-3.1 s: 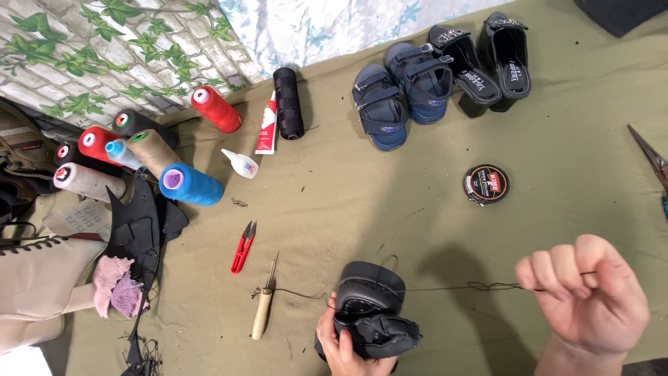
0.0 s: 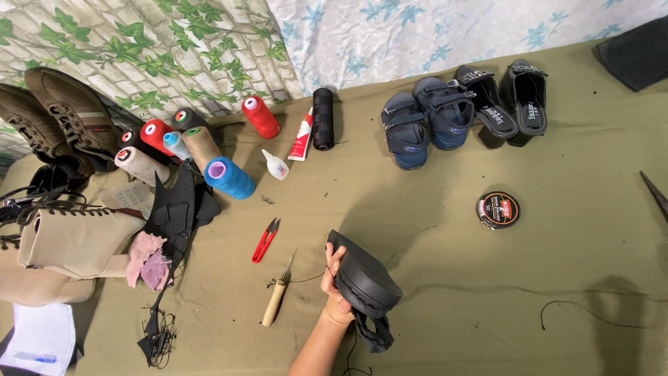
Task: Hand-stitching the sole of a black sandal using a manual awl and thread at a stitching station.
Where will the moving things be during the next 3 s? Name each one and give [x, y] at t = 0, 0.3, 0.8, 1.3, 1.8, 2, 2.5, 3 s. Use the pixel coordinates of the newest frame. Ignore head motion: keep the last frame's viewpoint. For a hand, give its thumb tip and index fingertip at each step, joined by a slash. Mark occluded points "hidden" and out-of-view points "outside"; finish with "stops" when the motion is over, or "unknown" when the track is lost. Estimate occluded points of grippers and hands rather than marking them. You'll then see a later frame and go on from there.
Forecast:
black sandal with stitched sole: [363, 287] [363, 284] [365, 278] [380, 265] [375, 258] stops
black stitching thread: [584, 308] [500, 288] [489, 296] [465, 268] [461, 263] [462, 263] [465, 270] [462, 273]
left hand: [347, 302]/[338, 278] [344, 293]/[334, 257] [371, 287]/[322, 259] [336, 274]/[335, 252] [321, 262]/[315, 277] [323, 257]/[317, 273] [313, 251]/[319, 272] [310, 256]/[316, 276]
right hand: [627, 284]/[660, 240] [404, 331]/[419, 244] [413, 287]/[402, 307] [452, 241]/[417, 260] [442, 227]/[410, 250] stops

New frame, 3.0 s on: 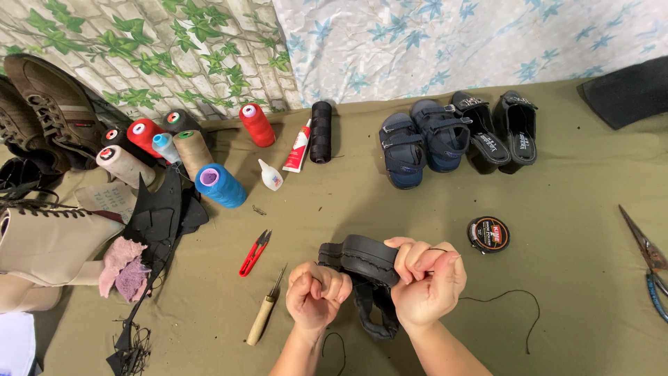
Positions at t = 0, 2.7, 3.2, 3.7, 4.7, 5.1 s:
black sandal with stitched sole: [367, 276] [344, 293] [344, 293] [344, 293] [344, 293] [368, 303]
black stitching thread: [461, 298] [528, 287] stops

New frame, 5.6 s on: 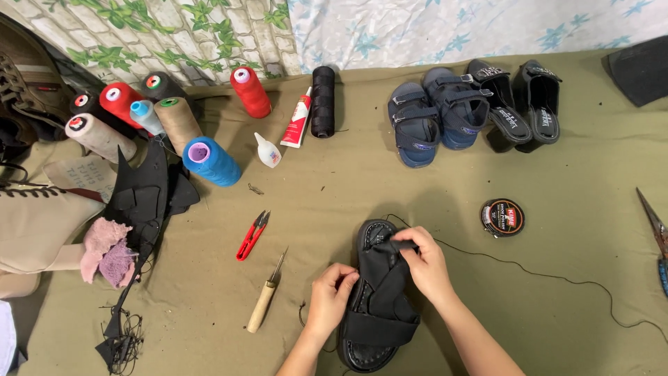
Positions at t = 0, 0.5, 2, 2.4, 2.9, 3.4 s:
black sandal with stitched sole: [380, 296] [374, 297] [369, 295] [369, 295] [365, 309] [363, 308]
wooden-handled awl: [264, 298] [264, 298] [264, 298] [267, 290] [288, 288] [348, 278]
black stitching thread: [527, 272] [521, 267] [513, 264] stops
left hand: [355, 274]/[355, 280] [291, 254]/[292, 257] [277, 303]/[245, 278] [273, 299]/[259, 281] [292, 301]/[280, 278] [340, 289]/[347, 262]
right hand: [404, 247]/[393, 242] [376, 302]/[379, 289] [379, 297]/[376, 287] [378, 296]/[376, 287] [372, 320]/[371, 305] [372, 319]/[369, 300]

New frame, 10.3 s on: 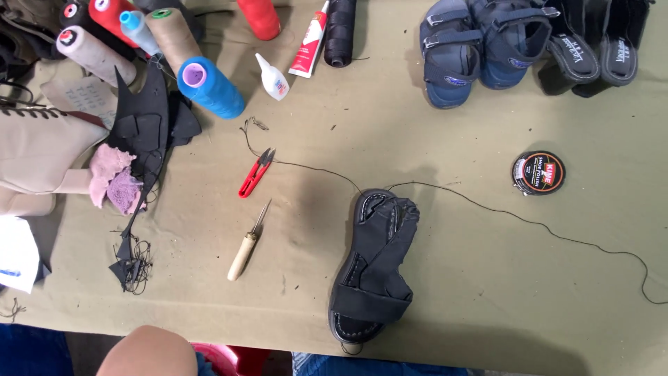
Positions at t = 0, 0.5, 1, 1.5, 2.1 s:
black sandal with stitched sole: [374, 266] [374, 266] [392, 281] [388, 277] [368, 280]

